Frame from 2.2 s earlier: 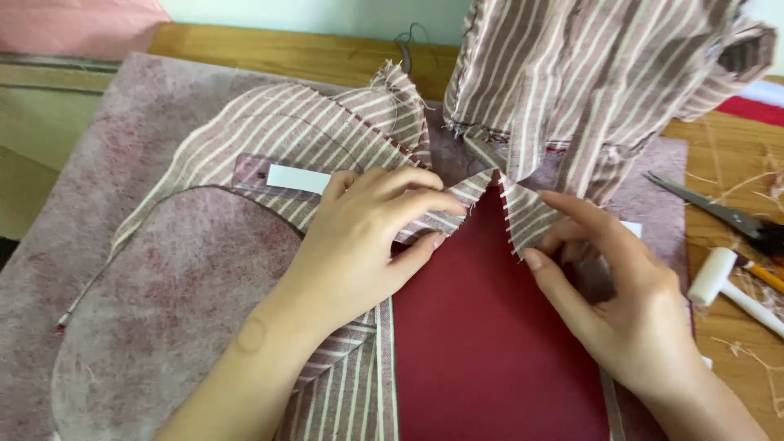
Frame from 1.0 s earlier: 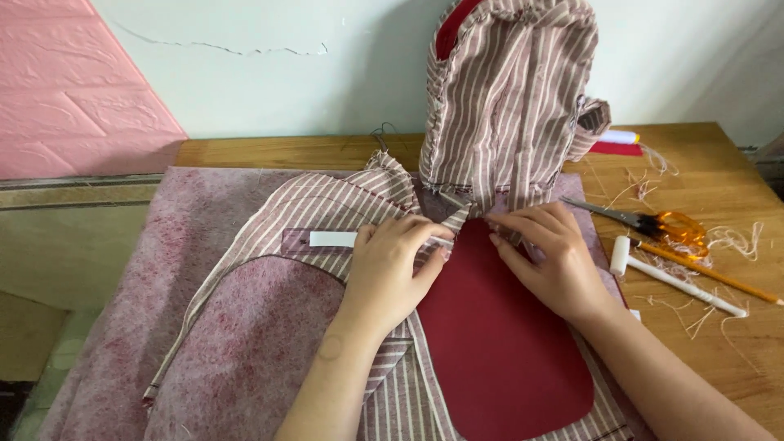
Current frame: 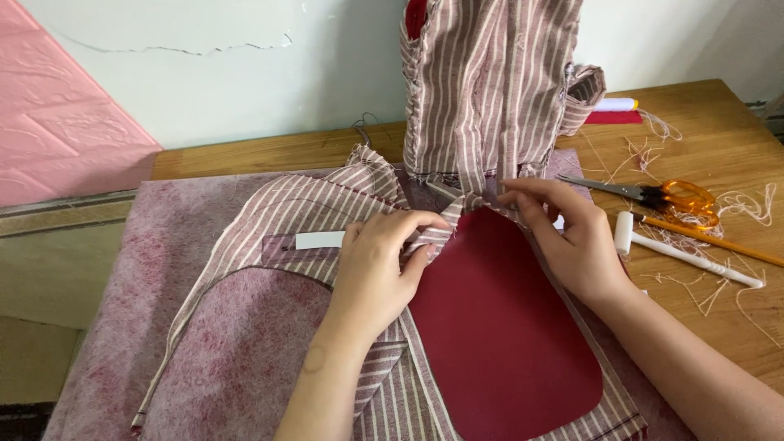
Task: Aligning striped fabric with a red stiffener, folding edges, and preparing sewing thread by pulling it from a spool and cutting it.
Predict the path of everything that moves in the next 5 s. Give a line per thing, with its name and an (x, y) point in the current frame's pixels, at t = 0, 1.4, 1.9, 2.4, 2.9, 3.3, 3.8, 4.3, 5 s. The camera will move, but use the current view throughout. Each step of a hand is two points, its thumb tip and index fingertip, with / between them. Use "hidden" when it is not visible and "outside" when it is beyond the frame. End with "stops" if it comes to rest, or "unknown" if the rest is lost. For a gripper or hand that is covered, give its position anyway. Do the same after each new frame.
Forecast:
striped fabric panel: (458, 208) (469, 225) (476, 224) (467, 215) (465, 212) (468, 213) (470, 216) stops
left hand: (431, 251)/(445, 223) (434, 250)/(440, 217) (440, 247)/(441, 217) (407, 216)/(428, 193) (406, 216)/(423, 184) (424, 234)/(425, 200) (435, 240)/(428, 207) (433, 246)/(431, 209) (435, 247)/(433, 210)
right hand: (515, 195)/(500, 181) (491, 235)/(491, 215) (488, 230)/(488, 206) (492, 228)/(491, 205) (493, 226)/(491, 205) (492, 227)/(490, 203) stops

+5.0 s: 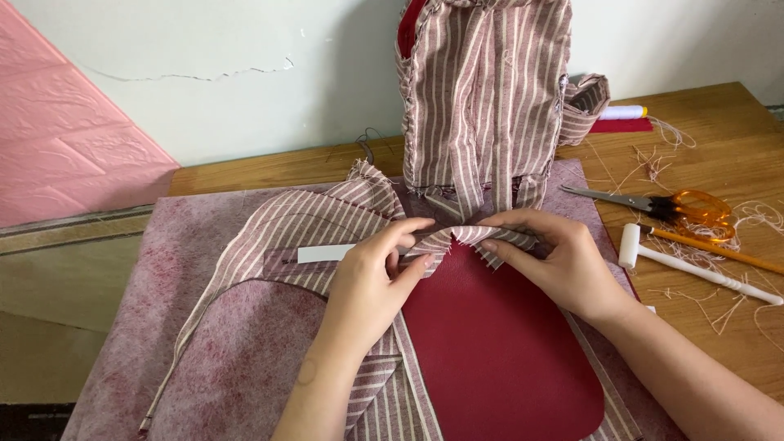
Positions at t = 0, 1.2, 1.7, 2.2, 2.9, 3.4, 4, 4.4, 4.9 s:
striped fabric panel: (466, 234) (460, 235) (459, 236) (457, 239) (457, 250) (458, 255) (465, 258) (465, 255) (458, 238)
left hand: (430, 260)/(427, 223) (426, 253)/(422, 223) (428, 255)/(425, 222) (429, 259)/(428, 222) (425, 262)/(435, 226) (441, 250)/(435, 235) (443, 263)/(439, 242) (441, 261)/(439, 248) (420, 242)/(415, 241)
right hand: (484, 244)/(483, 217) (483, 247)/(484, 219) (485, 251)/(484, 222) (486, 253)/(483, 223) (493, 258)/(483, 216) (496, 261)/(483, 219) (496, 262)/(484, 223) (486, 257)/(482, 225) (489, 246)/(488, 214)

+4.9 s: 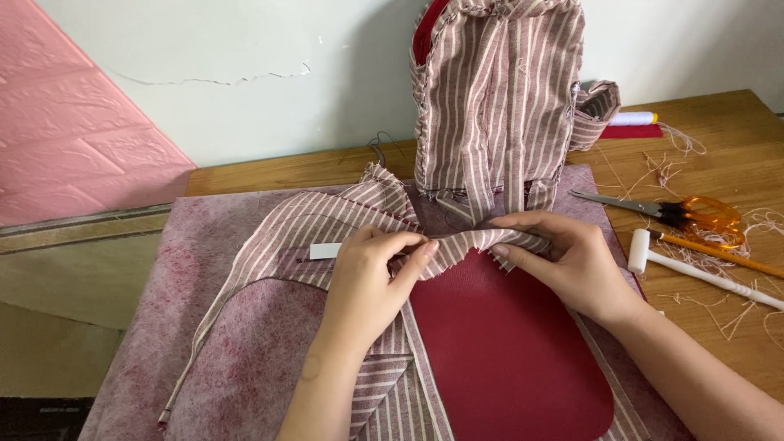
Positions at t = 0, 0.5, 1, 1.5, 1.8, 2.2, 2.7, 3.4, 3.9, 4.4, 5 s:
striped fabric panel: (468, 241) (467, 230) (461, 218) (469, 209) (470, 211) (470, 214) (469, 213) (469, 215) (473, 230) (472, 236) (473, 237)
left hand: (431, 244)/(426, 243) (402, 227)/(410, 223) (426, 270)/(408, 210) (427, 270)/(409, 213) (425, 275)/(409, 211) (423, 278)/(409, 207) (419, 280)/(407, 209) (427, 263)/(419, 207) (426, 260)/(428, 228) (435, 260)/(432, 241) (431, 258)/(430, 242)
right hand: (499, 250)/(498, 217) (499, 250)/(501, 217) (501, 285)/(503, 191) (507, 230)/(508, 206) (500, 243)/(506, 200) (500, 246)/(508, 191) (501, 243)/(510, 203) (513, 243)/(519, 214) (499, 252)/(503, 216) (504, 254)/(504, 242) (503, 253)/(504, 244)

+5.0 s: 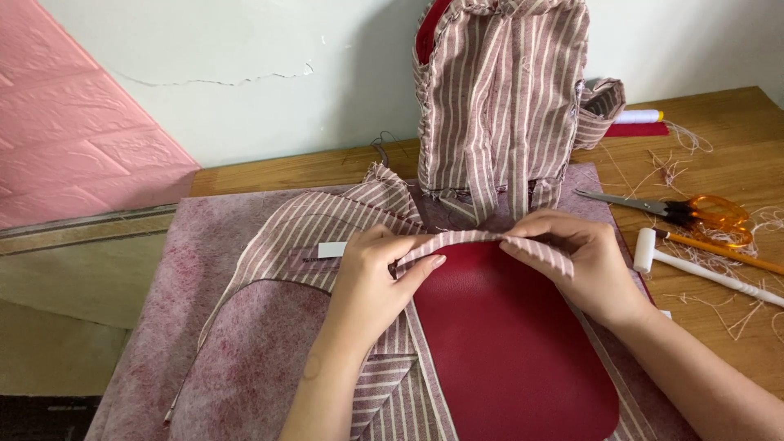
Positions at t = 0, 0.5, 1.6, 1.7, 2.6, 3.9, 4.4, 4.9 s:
striped fabric panel: (477, 236) (483, 216) (488, 212) (488, 211) (482, 216) (475, 238) (478, 242) (477, 247)
left hand: (435, 257)/(434, 242) (425, 258)/(427, 234) (443, 248)/(447, 240) (444, 250)/(447, 241) (443, 257)/(455, 248) (439, 258)/(453, 242) stops
right hand: (507, 252)/(509, 243) (513, 217)/(519, 231) (501, 232)/(509, 229) (501, 233)/(509, 229) (508, 250)/(504, 226) (506, 255)/(489, 243) (499, 261)/(491, 228) (505, 251)/(492, 234)

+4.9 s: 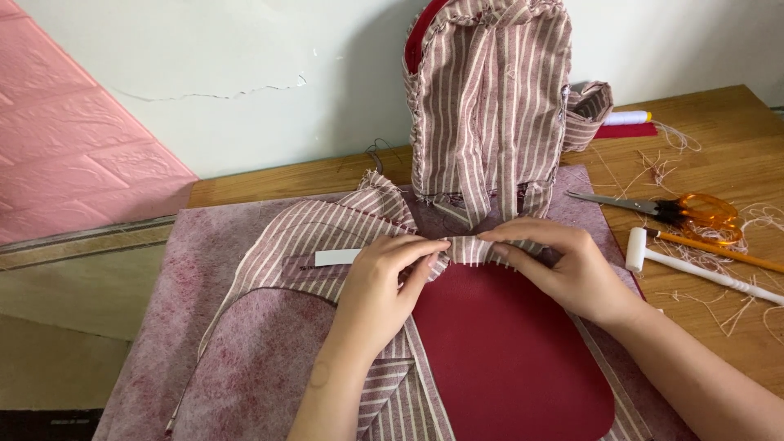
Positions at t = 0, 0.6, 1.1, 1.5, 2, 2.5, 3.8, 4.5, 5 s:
left hand: (437, 258)/(448, 245) (436, 258)/(448, 246) (444, 274)/(444, 230) (425, 253)/(423, 205) (413, 239)/(404, 201) (415, 236)/(417, 230) (394, 239)/(398, 236) (429, 270)/(435, 266) (387, 243)/(408, 219)
right hand: (497, 253)/(484, 237) (506, 234)/(497, 222) (503, 246)/(499, 227) stops

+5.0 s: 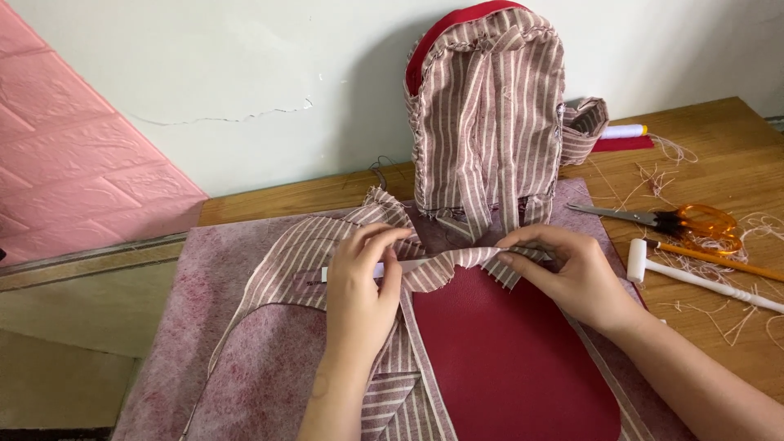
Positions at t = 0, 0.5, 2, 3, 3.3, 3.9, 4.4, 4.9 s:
striped fabric panel: (470, 257) (473, 253) (473, 255) (479, 234) (480, 231) (477, 227) (477, 226) (481, 237)
white strip: (326, 274) (326, 274) (326, 274) (326, 274) (332, 285) (328, 301) stops
left hand: (390, 258)/(410, 235) (423, 259)/(422, 260) (435, 271)/(425, 263) (466, 301)/(435, 246) (433, 267)/(431, 256) (428, 258)/(418, 269) (437, 270)/(422, 260) (434, 278)/(427, 253)
right hand: (505, 258)/(498, 238) (504, 257)/(498, 235) (500, 277)/(495, 245) (524, 239)/(509, 224) (541, 217)/(547, 253) (515, 248)/(509, 230) (505, 240)/(513, 236) (501, 251)/(511, 261)

